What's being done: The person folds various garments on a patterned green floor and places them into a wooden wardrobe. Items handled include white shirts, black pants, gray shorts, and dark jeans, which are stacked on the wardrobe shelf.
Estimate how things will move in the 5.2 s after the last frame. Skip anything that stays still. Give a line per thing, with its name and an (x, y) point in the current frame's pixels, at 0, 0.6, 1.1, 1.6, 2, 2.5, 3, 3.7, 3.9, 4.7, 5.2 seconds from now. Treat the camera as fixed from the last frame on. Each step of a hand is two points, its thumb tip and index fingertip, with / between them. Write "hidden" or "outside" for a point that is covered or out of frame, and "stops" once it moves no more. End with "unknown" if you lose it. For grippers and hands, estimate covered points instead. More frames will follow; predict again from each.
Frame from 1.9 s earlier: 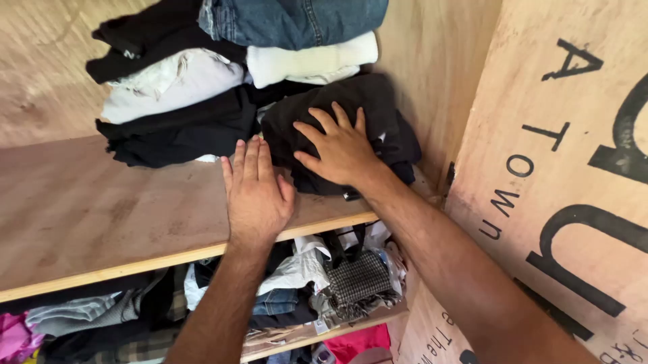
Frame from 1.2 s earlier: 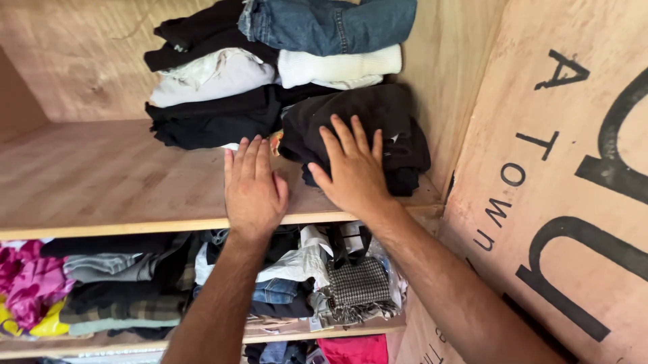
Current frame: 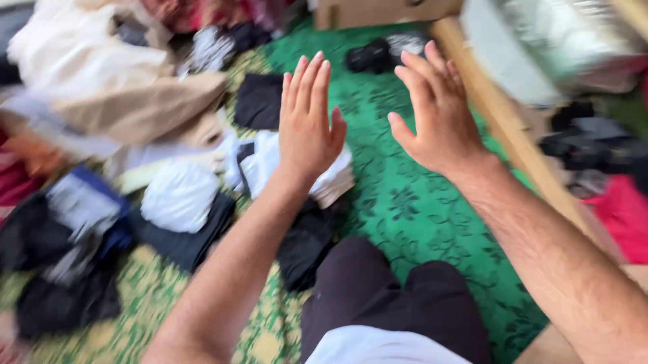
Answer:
folded black pants: (304, 243) (300, 238) (293, 209) (431, 102) outside hidden hidden hidden hidden hidden hidden
left hand: (334, 110)/(327, 65) (273, 236)/(259, 237) (289, 211)/(284, 195) (367, 113)/(350, 108) outside unknown
right hand: (394, 115)/(399, 71) (305, 202)/(298, 177) (309, 211)/(300, 163) (440, 68)/(467, 33) outside unknown

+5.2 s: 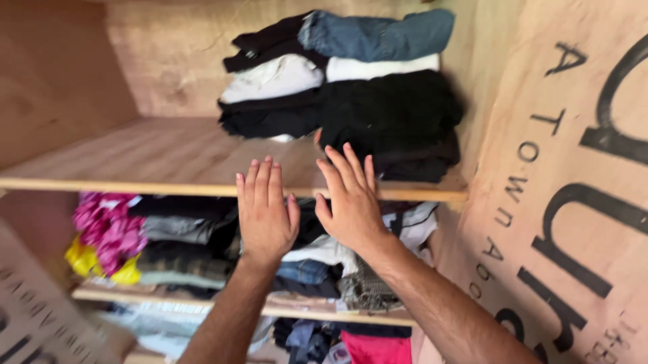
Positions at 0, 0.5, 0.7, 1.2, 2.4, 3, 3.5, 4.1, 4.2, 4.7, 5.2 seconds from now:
left hand: (291, 195)/(278, 164) outside outside unknown
right hand: (320, 197)/(319, 161) outside outside unknown

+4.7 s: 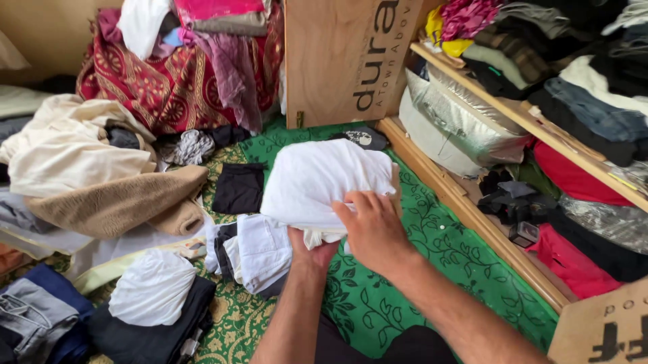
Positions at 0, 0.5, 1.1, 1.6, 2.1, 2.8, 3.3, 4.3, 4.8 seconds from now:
bundle of white and cream shirts: (329, 186) (409, 170) (445, 154) outside outside outside outside stops
left hand: (326, 194)/(322, 186) (411, 184)/(398, 156) (418, 150)/(400, 120) outside outside outside outside outside outside
right hand: (354, 226)/(336, 206) (414, 129)/(398, 152) (472, 126)/(473, 132) outside outside outside outside outside outside

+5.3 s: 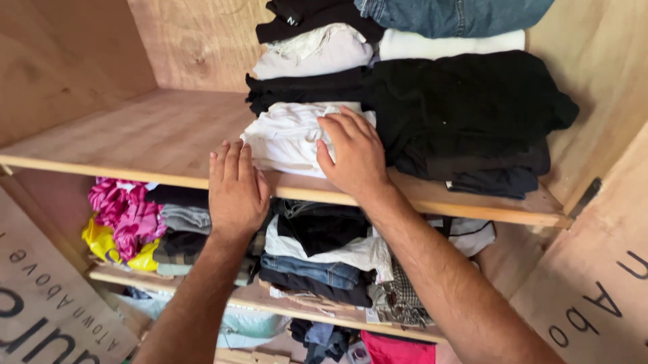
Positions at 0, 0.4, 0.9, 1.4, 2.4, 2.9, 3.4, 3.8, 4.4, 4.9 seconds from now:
left hand: (259, 176)/(248, 145) (252, 249)/(234, 215) outside unknown
right hand: (319, 142)/(318, 118) (314, 220)/(304, 191) outside unknown

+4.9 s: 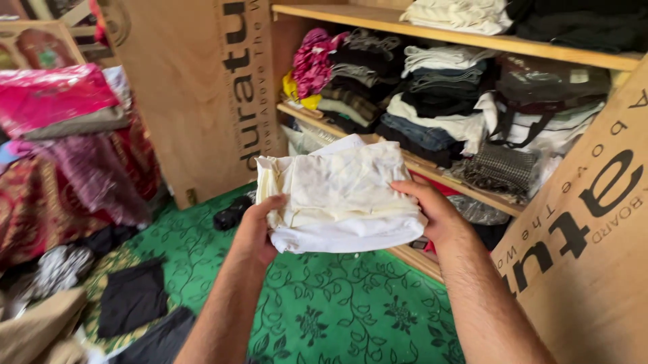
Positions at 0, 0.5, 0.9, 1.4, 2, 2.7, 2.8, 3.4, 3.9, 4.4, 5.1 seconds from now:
folded white and cream pants: (341, 197) (391, 75) outside outside (456, 5) (456, 5) (456, 5) (456, 5) (456, 5) hidden hidden
left hand: (293, 193)/(295, 190) (338, 34)/(347, 49) outside (417, 14)/outside (413, 20)/outside (417, 15)/outside (418, 15)/outside (415, 25)/outside (375, 71)/(366, 43) (296, 165)/(283, 137) (102, 360)/(67, 342)
right hand: (385, 183)/(382, 174) (447, 50)/(449, 51) outside (456, 20)/outside (460, 25)/(464, 2) (460, 21)/outside (455, 27)/(460, 5) (462, 15)/outside (412, 64)/(408, 39) (338, 164)/(330, 134) (210, 299)/(188, 275)

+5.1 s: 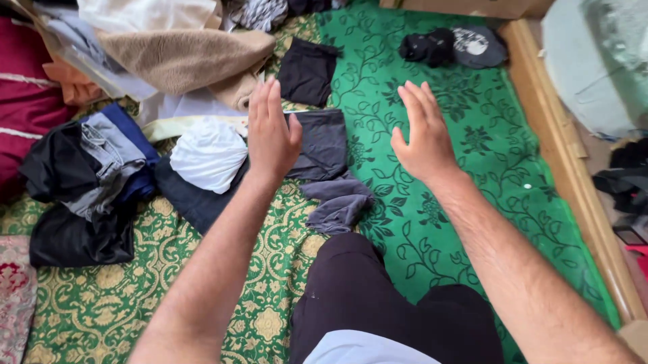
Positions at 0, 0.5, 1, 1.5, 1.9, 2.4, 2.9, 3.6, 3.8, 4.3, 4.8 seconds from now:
folded gray shorts with pale garment: (319, 145) (319, 145) (304, 135) (304, 132) (303, 131) (299, 137) (368, 114) outside outside outside hidden
left hand: (292, 118)/(277, 82) (293, 154)/(280, 156) (296, 158)/(276, 160) (294, 154)/(275, 156) (295, 154)/(276, 157) (293, 156)/(277, 155) (320, 116)/(323, 117) (494, 114)/(542, 136) (584, 162)/(573, 146) outside unknown
right hand: (398, 130)/(399, 89) (349, 157)/(355, 134) (325, 135)/(338, 134) (327, 137)/(336, 134) (322, 130)/(326, 135) (305, 137)/(314, 132) (391, 97)/(399, 83) outside outside outside unknown

